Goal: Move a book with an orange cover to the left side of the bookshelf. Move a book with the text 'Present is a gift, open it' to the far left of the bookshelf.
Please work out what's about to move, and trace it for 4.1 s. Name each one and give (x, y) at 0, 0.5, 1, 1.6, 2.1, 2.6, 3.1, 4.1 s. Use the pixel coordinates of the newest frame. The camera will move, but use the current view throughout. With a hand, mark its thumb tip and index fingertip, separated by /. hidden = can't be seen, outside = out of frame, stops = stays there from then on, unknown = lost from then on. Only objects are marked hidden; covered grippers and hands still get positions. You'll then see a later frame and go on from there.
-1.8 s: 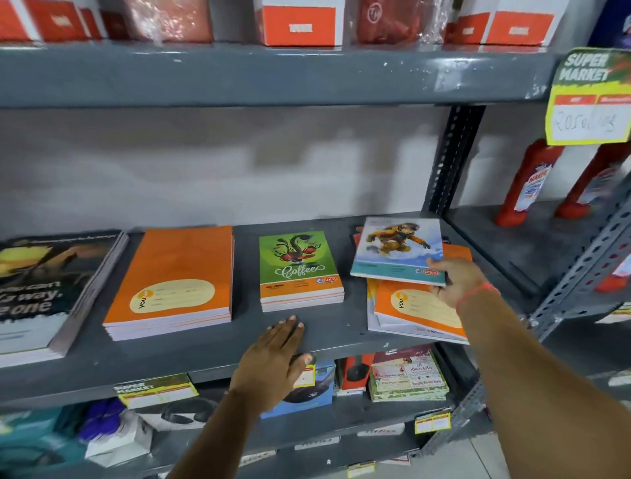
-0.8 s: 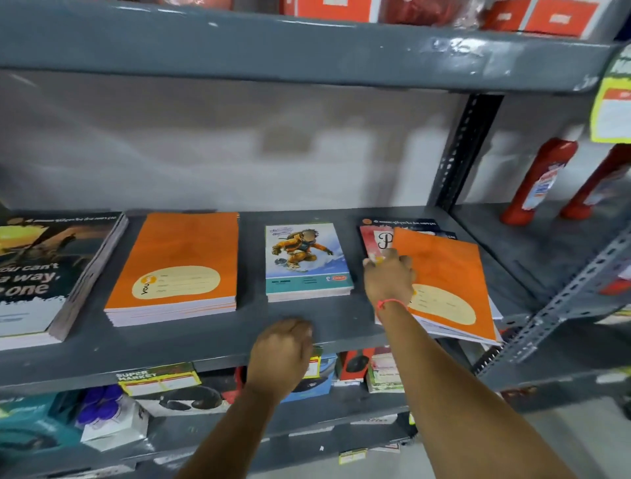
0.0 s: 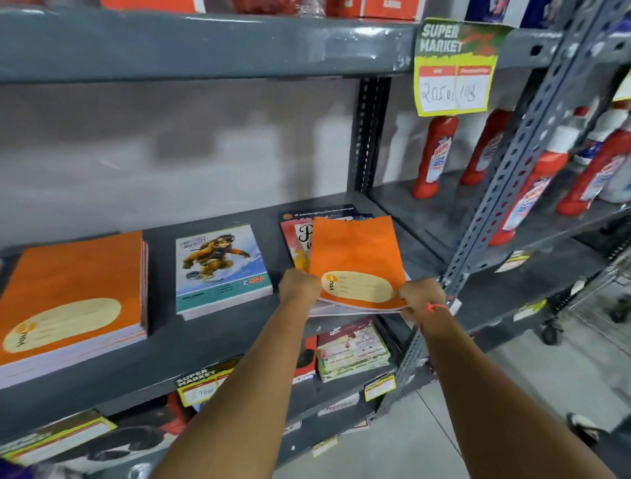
orange notebook with oval label: (357, 262) (293, 224) (26, 274) (47, 297) (61, 294) stops
'Present is a gift, open it' book: (301, 240) (301, 240) (301, 240) (301, 240) (301, 240) (345, 254) (350, 254) outside
left hand: (313, 287)/(317, 289) (252, 258)/(259, 257) outside outside (245, 280)/(260, 284) (308, 297)/(304, 289) (311, 290)/(309, 281) outside
right hand: (395, 295)/(399, 298) (340, 254)/(350, 251) (123, 286)/(125, 290) (128, 298)/(144, 288) (314, 249)/(314, 251) (407, 282)/(401, 283) (399, 286)/(403, 285) outside

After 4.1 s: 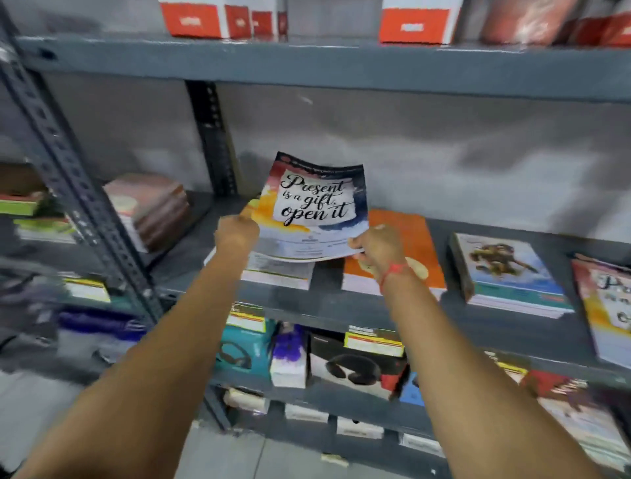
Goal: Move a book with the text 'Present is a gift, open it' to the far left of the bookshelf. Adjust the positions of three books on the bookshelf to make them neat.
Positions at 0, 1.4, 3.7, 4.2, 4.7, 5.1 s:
'Present is a gift, open it' book: (313, 208) (293, 238) hidden hidden hidden hidden
'Present is a gift, open it' book: (611, 306) (611, 306) (290, 223) (272, 239) stops
left hand: (249, 226)/(252, 225) (430, 239)/(428, 244) (228, 241)/(225, 233) (210, 260)/(203, 248) (213, 278)/(212, 253) (213, 273)/(212, 253)
right hand: (347, 244)/(356, 237) (510, 272)/(503, 270) (326, 258)/(337, 250) (303, 271)/(321, 263) (291, 290)/(311, 255) (296, 287)/(311, 260)

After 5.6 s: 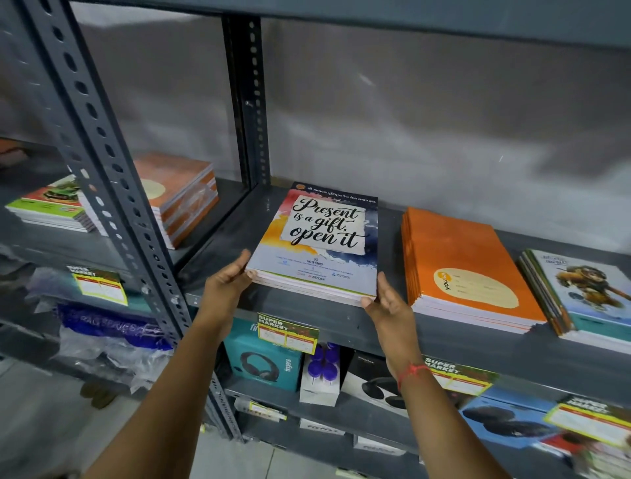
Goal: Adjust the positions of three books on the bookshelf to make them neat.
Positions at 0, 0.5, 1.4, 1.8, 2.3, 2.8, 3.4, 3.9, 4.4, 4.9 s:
left hand: (255, 274)/(248, 254) (256, 269)/(250, 255) (256, 270)/(251, 255) (254, 272)/(250, 256) (254, 272)/(248, 258) (386, 286)/(386, 265) (425, 295)/(412, 276) stops
right hand: (359, 300)/(374, 271) (361, 293)/(374, 274) (361, 295)/(374, 276) (361, 294)/(374, 276) (365, 292)/(375, 277) (540, 304)/(568, 283) (530, 322)/(535, 293) (529, 314)/(526, 293) (532, 312)/(528, 295) (541, 315)/(536, 296)

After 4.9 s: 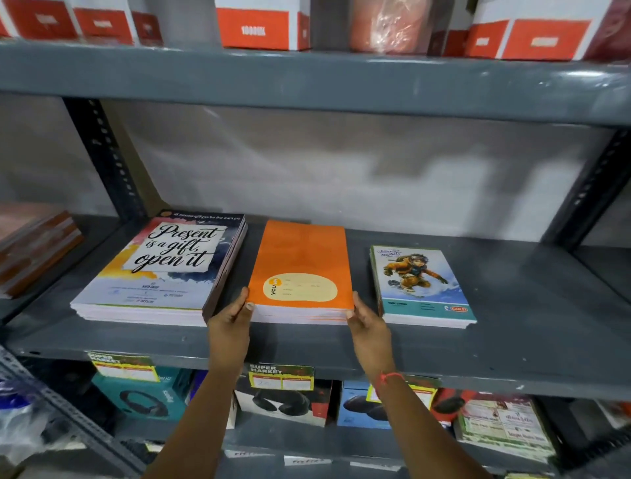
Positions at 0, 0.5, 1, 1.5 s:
left hand: (251, 305)/(244, 290) (391, 310)/(371, 287) (390, 311)/(382, 292) (385, 310)/(376, 296)
right hand: (348, 306)/(354, 289) (469, 315)/(474, 297) (464, 317)/(462, 295) (463, 315)/(462, 295)

